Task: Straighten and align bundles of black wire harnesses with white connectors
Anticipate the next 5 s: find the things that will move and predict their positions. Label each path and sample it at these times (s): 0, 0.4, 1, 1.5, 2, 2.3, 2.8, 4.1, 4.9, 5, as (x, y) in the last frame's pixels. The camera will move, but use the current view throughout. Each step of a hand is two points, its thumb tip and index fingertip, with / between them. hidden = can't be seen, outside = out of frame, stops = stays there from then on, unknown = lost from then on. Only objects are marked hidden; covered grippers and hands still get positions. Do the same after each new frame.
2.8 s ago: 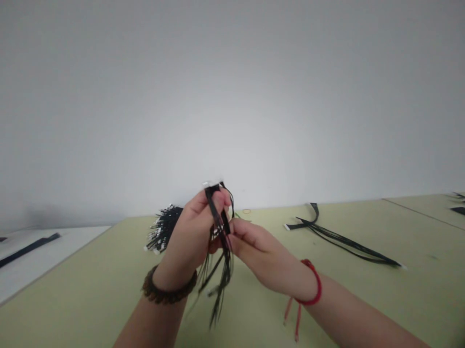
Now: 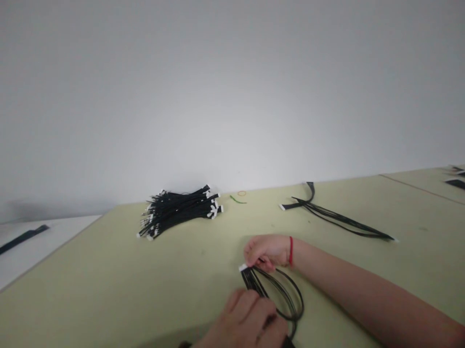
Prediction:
black wire harness with white connectors: (262, 287) (260, 282) (254, 294) (260, 287) (270, 314) (254, 297) (245, 284) (245, 299) (241, 297) (241, 297)
left hand: (276, 334)/(280, 321) (272, 331)/(269, 328) (227, 255)/(231, 252) (241, 263)/(242, 284) (250, 279)/(250, 288) (247, 270)/(244, 274) (241, 260)/(239, 272) (236, 263)/(232, 272) (221, 307)/(236, 241) (221, 270)/(231, 259)
right hand: (239, 261)/(238, 266) (240, 261)/(238, 267) (236, 270)/(236, 276) (234, 265)/(233, 269) (242, 283)/(244, 288) (236, 274)/(236, 274) (236, 263)/(237, 267) (229, 257)/(229, 292) unknown

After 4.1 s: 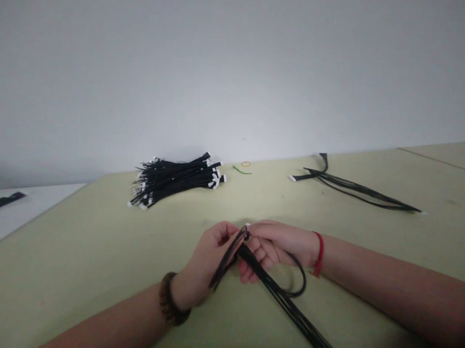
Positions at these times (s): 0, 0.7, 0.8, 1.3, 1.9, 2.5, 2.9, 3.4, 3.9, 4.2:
black wire harness with white connectors: (260, 271) (260, 270) (260, 270) (265, 253) (273, 263) (259, 257) (258, 259) (253, 249) (253, 250) (248, 249)
left hand: (248, 232)/(241, 241) (248, 292)/(254, 204) (243, 239)/(251, 225) (235, 249)/(224, 202) (262, 259)/(273, 266) (248, 243)/(250, 256) (250, 243)/(251, 256) (241, 235)/(240, 245) (239, 231)/(237, 245) (240, 230)/(236, 248)

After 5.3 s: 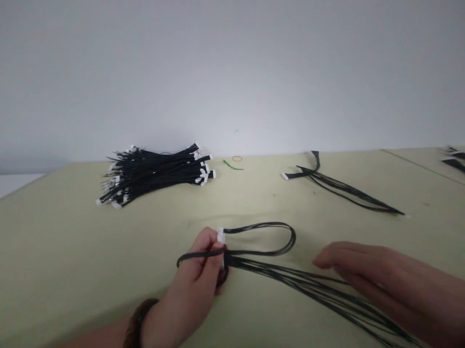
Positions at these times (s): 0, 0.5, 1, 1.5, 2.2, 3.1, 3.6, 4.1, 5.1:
black wire harness with white connectors: (251, 265) (242, 278) (242, 284) (254, 283) (248, 286) (248, 289) (250, 296) (248, 280) (254, 281)
left hand: (228, 242)/(224, 256) (230, 254)/(227, 275) (228, 262)/(229, 281) (237, 251)/(232, 270) (237, 253)/(235, 274) (235, 259)/(233, 281) (241, 266)/(242, 281) (235, 255)/(232, 275) (235, 251)/(233, 270)

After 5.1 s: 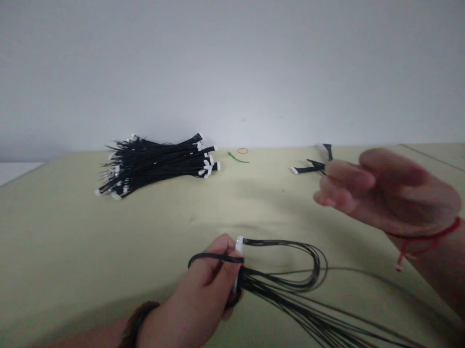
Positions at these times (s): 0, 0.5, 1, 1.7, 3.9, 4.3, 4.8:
black wire harness with white connectors: (265, 283) (263, 284) (263, 283) (264, 299) (264, 274) (257, 288) (255, 294)
left hand: (242, 248)/(240, 269) (243, 250)/(239, 268) (244, 249)/(240, 269) (246, 265)/(250, 284) (241, 244)/(237, 264) (243, 260)/(241, 284) (243, 265)/(242, 289)
right hand: (397, 154)/(395, 199) (309, 271)/(284, 284) (330, 202)/(324, 206) (275, 262)/(286, 279) (322, 301)/(301, 313) (280, 291)/(268, 308) (283, 301)/(280, 322)

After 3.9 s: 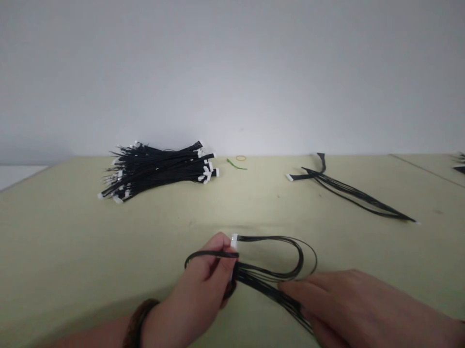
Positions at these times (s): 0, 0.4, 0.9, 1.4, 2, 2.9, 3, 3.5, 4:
black wire harness with white connectors: (258, 276) (251, 288) (249, 293) (247, 292) (259, 289) (257, 296) (257, 296) (257, 301) (256, 286)
left hand: (237, 248)/(234, 266) (239, 263)/(237, 285) (239, 267)/(238, 289) (240, 267)/(238, 289) (243, 254)/(237, 275) (247, 261)/(242, 284) (247, 261)/(241, 285) (245, 273)/(247, 288) (241, 256)/(236, 276)
right hand: (309, 300)/(290, 311) (272, 291)/(261, 306) (274, 300)/(271, 318) (262, 302)/(259, 317) (314, 281)/(312, 340) (284, 281)/(284, 286) (285, 279)/(287, 287) (267, 287)/(275, 300) (277, 308)/(283, 318)

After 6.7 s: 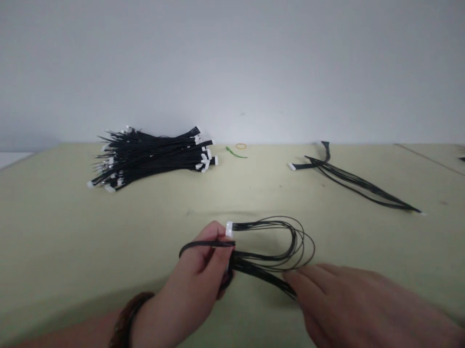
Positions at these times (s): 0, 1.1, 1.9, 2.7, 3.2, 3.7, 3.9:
black wire harness with white connectors: (256, 265) (264, 277) (258, 292) (256, 291) (258, 299) (256, 277) (249, 273)
left hand: (234, 238)/(230, 256) (242, 242)/(234, 266) (243, 255)/(244, 277) (238, 266)/(243, 280) (247, 272)/(249, 288) (238, 247)/(234, 270) (240, 249)/(234, 269)

